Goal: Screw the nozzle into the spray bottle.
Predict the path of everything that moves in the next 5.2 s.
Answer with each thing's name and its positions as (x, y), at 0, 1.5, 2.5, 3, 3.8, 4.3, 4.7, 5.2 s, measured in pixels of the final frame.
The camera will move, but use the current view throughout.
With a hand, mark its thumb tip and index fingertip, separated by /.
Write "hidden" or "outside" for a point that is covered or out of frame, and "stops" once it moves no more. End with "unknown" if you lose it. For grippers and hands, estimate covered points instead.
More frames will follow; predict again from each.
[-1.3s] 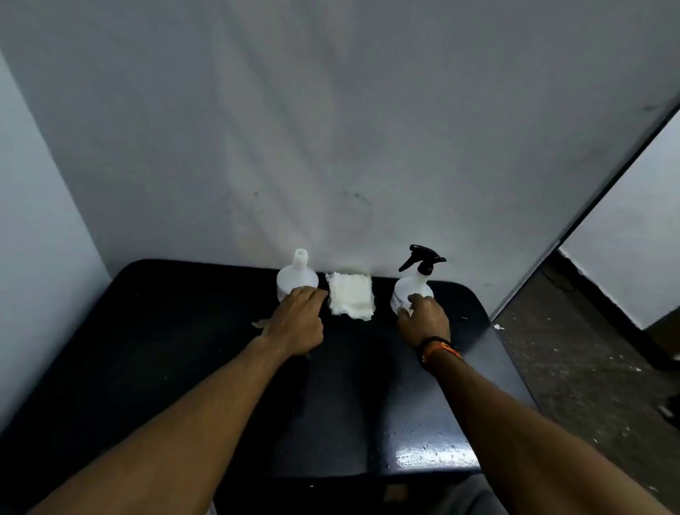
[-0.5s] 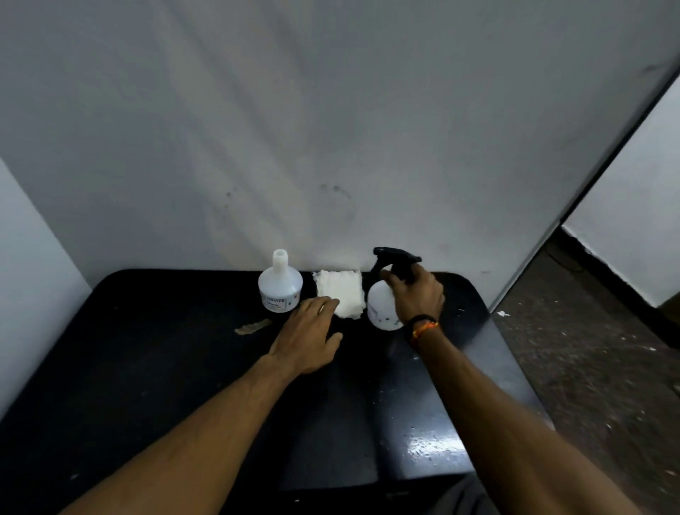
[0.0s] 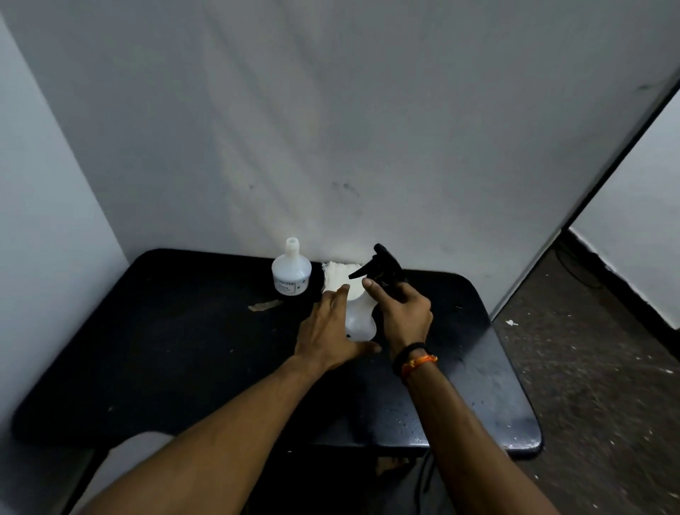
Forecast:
black trigger spray nozzle with tube: (382, 265) (364, 246) (457, 246) (431, 254) (428, 257) (421, 251) (391, 245) (372, 251)
white plastic spray bottle: (359, 317) (339, 302) (330, 313) (332, 300) (400, 266) (385, 257) stops
left hand: (381, 346)/(344, 284) (359, 327)/(344, 294) (335, 360)/(343, 303) (342, 342)/(327, 296) (403, 307)/(383, 273) (364, 297)/(354, 287) (307, 269)/(281, 282) (314, 283)/(282, 261)
right hand: (368, 279)/(376, 285) (357, 266)/(360, 263) (441, 257)/(439, 261) (425, 266)/(421, 274) (426, 274)/(425, 281) (418, 267)/(414, 271) (392, 262)/(383, 268) (377, 260)/(372, 264)

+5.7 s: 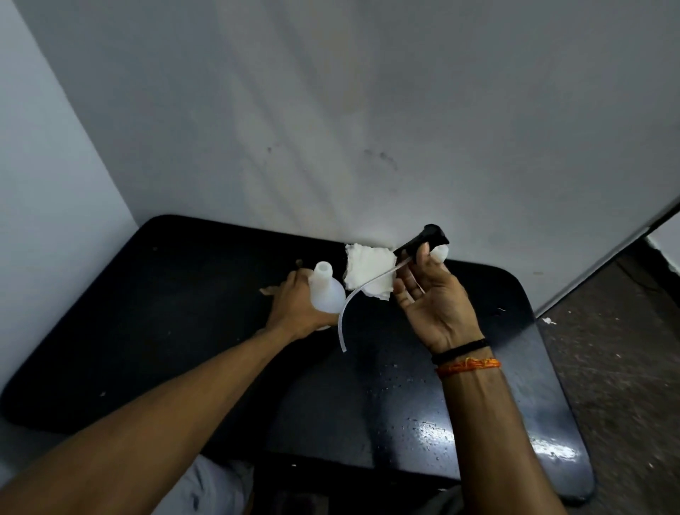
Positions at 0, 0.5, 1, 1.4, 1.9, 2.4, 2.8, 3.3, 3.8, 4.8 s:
black trigger spray nozzle with tube: (427, 238) (457, 219) (414, 216) (358, 234) (385, 216) (410, 208) (420, 216) (425, 206) (423, 213) (429, 220)
white plastic spray bottle: (326, 294) (335, 319) (335, 320) (351, 314) (359, 305) (376, 298) (381, 297) stops
left hand: (343, 321)/(316, 281) (350, 351)/(328, 298) (347, 352)/(324, 303) (365, 345)/(341, 292) (374, 336)/(354, 276) (386, 332)/(376, 279) (394, 329)/(378, 275) (398, 323)/(375, 265) (399, 325)/(374, 267) (399, 329)/(371, 269)
right hand: (418, 247)/(413, 247) (431, 236)/(431, 225) (393, 246)/(398, 224) (360, 266)/(358, 245) (388, 250)/(377, 231) (408, 242)/(399, 222) (401, 241)/(406, 228) (404, 238)/(418, 225) (412, 239)/(407, 220) (404, 239)/(397, 236)

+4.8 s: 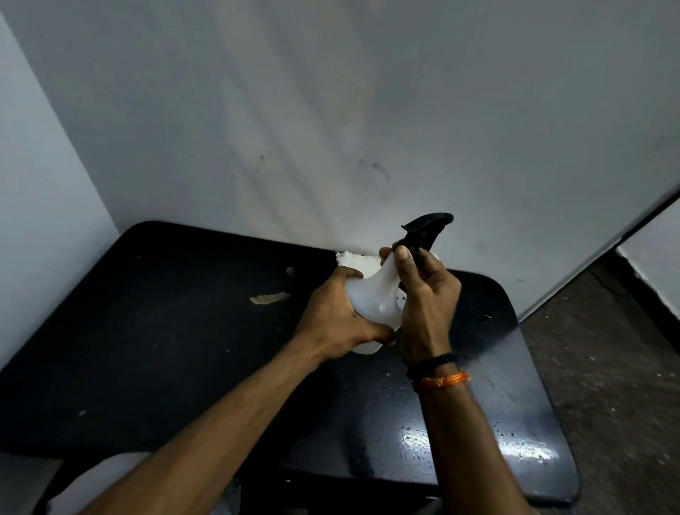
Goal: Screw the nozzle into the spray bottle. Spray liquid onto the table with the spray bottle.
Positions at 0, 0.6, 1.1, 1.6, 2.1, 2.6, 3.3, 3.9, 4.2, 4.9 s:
black trigger spray nozzle with tube: (425, 230) (434, 236) (436, 246) (460, 270) (454, 274) (395, 321) (388, 386) (434, 368) (432, 352) (398, 393)
white plastic spray bottle: (377, 302) (379, 306) (377, 303) (386, 318) (388, 339) (434, 410) (459, 466) (485, 468) (474, 451) (468, 457)
left hand: (396, 338)/(367, 278) (401, 343)/(380, 286) (399, 340)/(370, 276) (403, 354)/(371, 275) (399, 377)/(383, 306) (302, 356)/(296, 321) (283, 358)/(285, 330) stops
right hand: (401, 249)/(394, 246) (406, 252)/(394, 254) (407, 247)/(411, 254) (420, 258)/(440, 255) (421, 259)/(430, 257) (381, 340)/(383, 344) (382, 404)/(392, 409) (413, 379)/(424, 369) (413, 361)/(426, 359) (379, 410)/(388, 403)

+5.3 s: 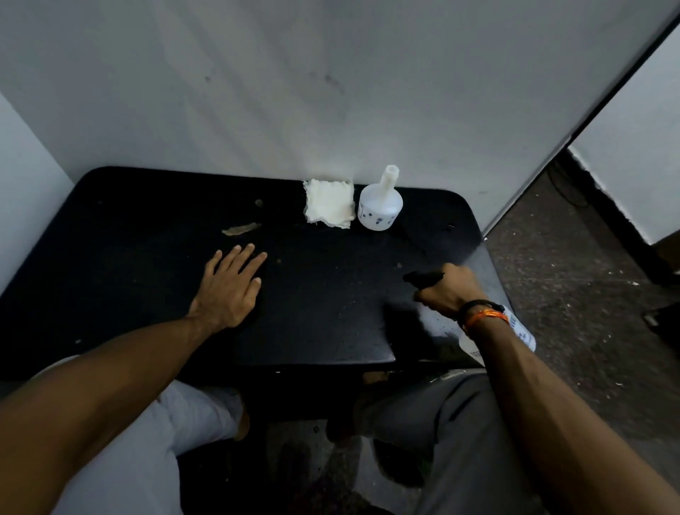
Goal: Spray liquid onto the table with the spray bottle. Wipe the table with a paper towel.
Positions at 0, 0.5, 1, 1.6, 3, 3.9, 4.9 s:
black trigger spray nozzle with tube: (423, 279) (426, 254) (382, 250) (374, 292) (336, 199) (278, 164) (246, 128)
white plastic spray bottle: (489, 338) (461, 329) (426, 320) (456, 320) (328, 273) (283, 216) (249, 184)
left hand: (256, 279)/(259, 251) (256, 279)/(259, 251) (257, 279)/(260, 251) (257, 279)/(260, 251) (300, 269)/(283, 239) (299, 236)/(269, 195) (294, 234)/(294, 218)
right hand: (416, 291)/(420, 283) (414, 264)/(422, 261) (371, 262)/(384, 258) (364, 302)/(381, 300) (302, 200)/(324, 207) (301, 228)/(314, 236) (306, 216)/(314, 213)

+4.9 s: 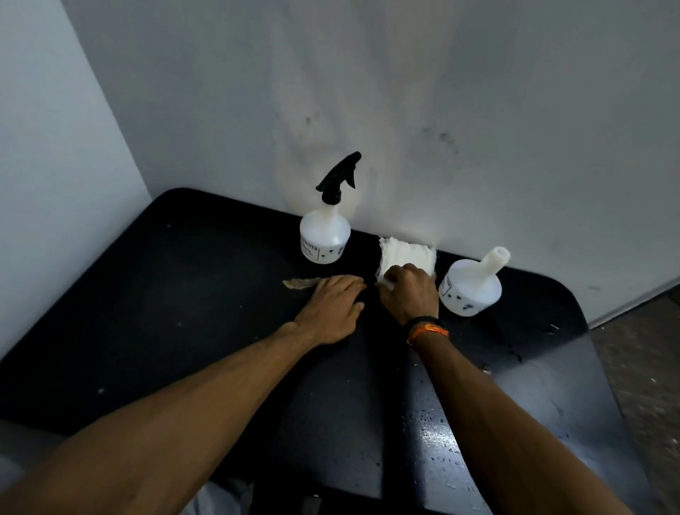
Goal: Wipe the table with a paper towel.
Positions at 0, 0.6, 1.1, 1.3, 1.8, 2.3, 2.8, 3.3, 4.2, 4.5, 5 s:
white paper towel sheet: (407, 258) (406, 263) (407, 267) (429, 274) (458, 278) (396, 351) (435, 345) (331, 351) (388, 419) (449, 386) (417, 419)
left hand: (362, 301)/(365, 280) (380, 305)/(381, 270) (382, 302)/(383, 279) (382, 301)/(383, 280) (378, 303)/(372, 273) (332, 321)/(333, 290) (315, 335)/(324, 304) (306, 329)/(316, 300) stops
right hand: (381, 281)/(389, 278) (404, 271)/(398, 272) (439, 249)/(431, 250) (456, 251)/(449, 259) (461, 282)/(461, 291) (408, 377)/(397, 337) (426, 364)/(437, 327) (314, 388)/(315, 337) (359, 449)/(383, 408) (416, 390)/(451, 372) (390, 442)/(414, 405)

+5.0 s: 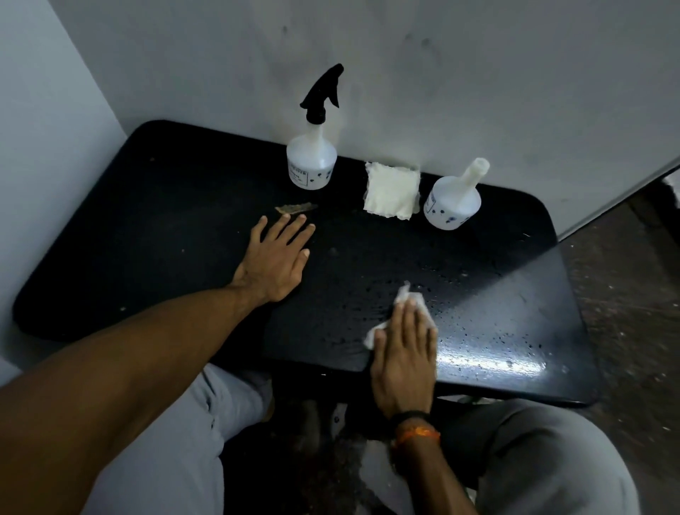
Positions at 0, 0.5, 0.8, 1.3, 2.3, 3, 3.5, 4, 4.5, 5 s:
white paper towel sheet: (405, 315) (379, 253) (443, 310) (337, 293) (344, 234) (378, 298) (359, 322) (358, 307) (460, 314) (464, 298)
left hand: (304, 250)/(308, 224) (305, 250)/(309, 223) (305, 248)/(308, 224) (305, 250)/(308, 225) (272, 236)/(279, 207) (281, 236)/(284, 211) (299, 243)/(291, 216) (355, 254)/(356, 227) (359, 268)/(361, 244) (357, 268)/(362, 241)
right hand: (383, 333)/(402, 305) (356, 275)/(374, 245) (418, 320)/(443, 300) (317, 325)/(329, 289) (323, 252)/(342, 223) (354, 316)/(377, 289) (340, 350)/(354, 315) (333, 331)/(349, 296) (434, 320)/(464, 304) (453, 310)/(474, 289)

